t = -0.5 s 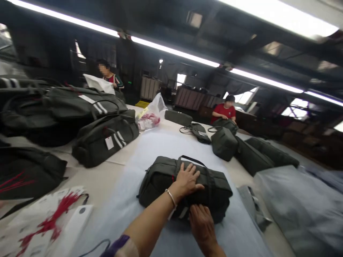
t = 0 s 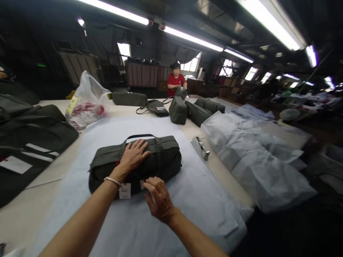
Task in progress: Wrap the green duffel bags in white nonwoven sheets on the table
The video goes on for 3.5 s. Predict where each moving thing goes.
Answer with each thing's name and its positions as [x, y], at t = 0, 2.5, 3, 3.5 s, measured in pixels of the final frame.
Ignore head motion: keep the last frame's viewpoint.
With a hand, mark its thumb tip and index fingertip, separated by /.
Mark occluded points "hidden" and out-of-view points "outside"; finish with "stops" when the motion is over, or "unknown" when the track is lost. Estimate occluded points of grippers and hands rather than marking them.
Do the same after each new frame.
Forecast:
green duffel bag with white stripes: [136, 164] [121, 161] [125, 162] [125, 162]
left hand: [147, 152]/[147, 144] [64, 177]/[73, 171] [78, 211]/[75, 200] [70, 207]/[79, 194]
right hand: [149, 195]/[144, 184] [172, 145]/[168, 147] [175, 175]/[172, 175] [172, 174]/[170, 167]

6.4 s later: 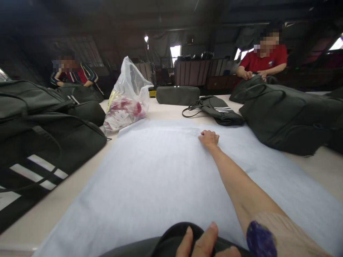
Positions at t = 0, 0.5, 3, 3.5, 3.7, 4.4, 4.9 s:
white nonwoven sheet: [158, 178] [139, 182] hidden hidden hidden hidden hidden
right hand: [201, 136]/[201, 135] [191, 124]/[191, 120] unknown

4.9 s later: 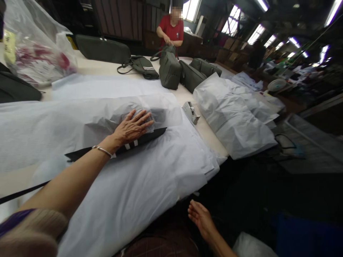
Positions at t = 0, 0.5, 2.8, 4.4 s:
white nonwoven sheet: [107, 121] [109, 126] [96, 123] [114, 113]
left hand: [145, 130]/[153, 122] [146, 130]/[153, 122] [7, 130]/[7, 136] [140, 96]/[139, 100]
right hand: [193, 200]/[193, 202] [183, 197]/[184, 201] [143, 94]/[146, 97] unknown

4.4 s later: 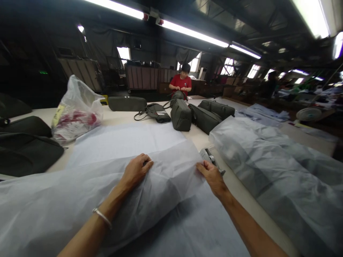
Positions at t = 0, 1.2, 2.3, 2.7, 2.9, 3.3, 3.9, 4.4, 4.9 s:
white nonwoven sheet: [118, 193] [106, 202] [132, 185] [132, 189] [131, 191] [123, 194] [102, 215] [109, 211] [107, 213]
left hand: [152, 162]/[151, 165] [155, 184]/[159, 177] [161, 186]/[157, 170] [161, 184]/[155, 168] [161, 184]/[155, 168] [161, 185]/[155, 168] [161, 185]/[154, 169] [163, 186]/[155, 170] [164, 186]/[155, 170]

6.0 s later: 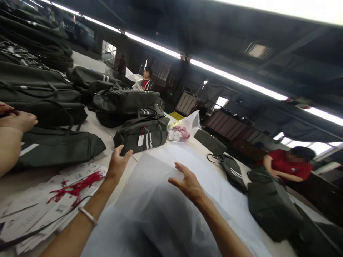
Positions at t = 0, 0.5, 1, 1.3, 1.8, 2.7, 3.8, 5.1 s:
white nonwoven sheet: [158, 214] [155, 195] [157, 196] [161, 198] [175, 205] [189, 215] [187, 219] [193, 225]
left hand: [131, 149]/[125, 145] [148, 169]/[146, 170] [134, 174]/[138, 184] [140, 180]/[141, 183] [156, 183]/[156, 179] [181, 190]/[180, 175] [178, 191]/[174, 174] [183, 194]/[187, 186]
right hand: [171, 178]/[175, 162] [162, 164]/[163, 167] [168, 165]/[169, 168] [168, 163]/[169, 166] [166, 165]/[167, 167] [199, 208]/[202, 192] [186, 178]/[188, 184] [177, 206]/[180, 183]

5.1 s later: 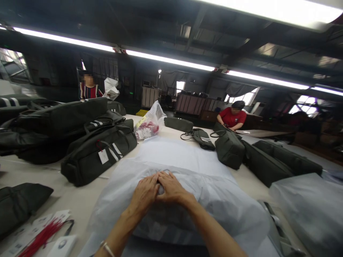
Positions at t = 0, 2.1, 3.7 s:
white nonwoven sheet: [174, 203] [193, 206] [157, 192]
left hand: [158, 185]/[161, 176] [163, 183]/[158, 175] [166, 185]/[156, 174]

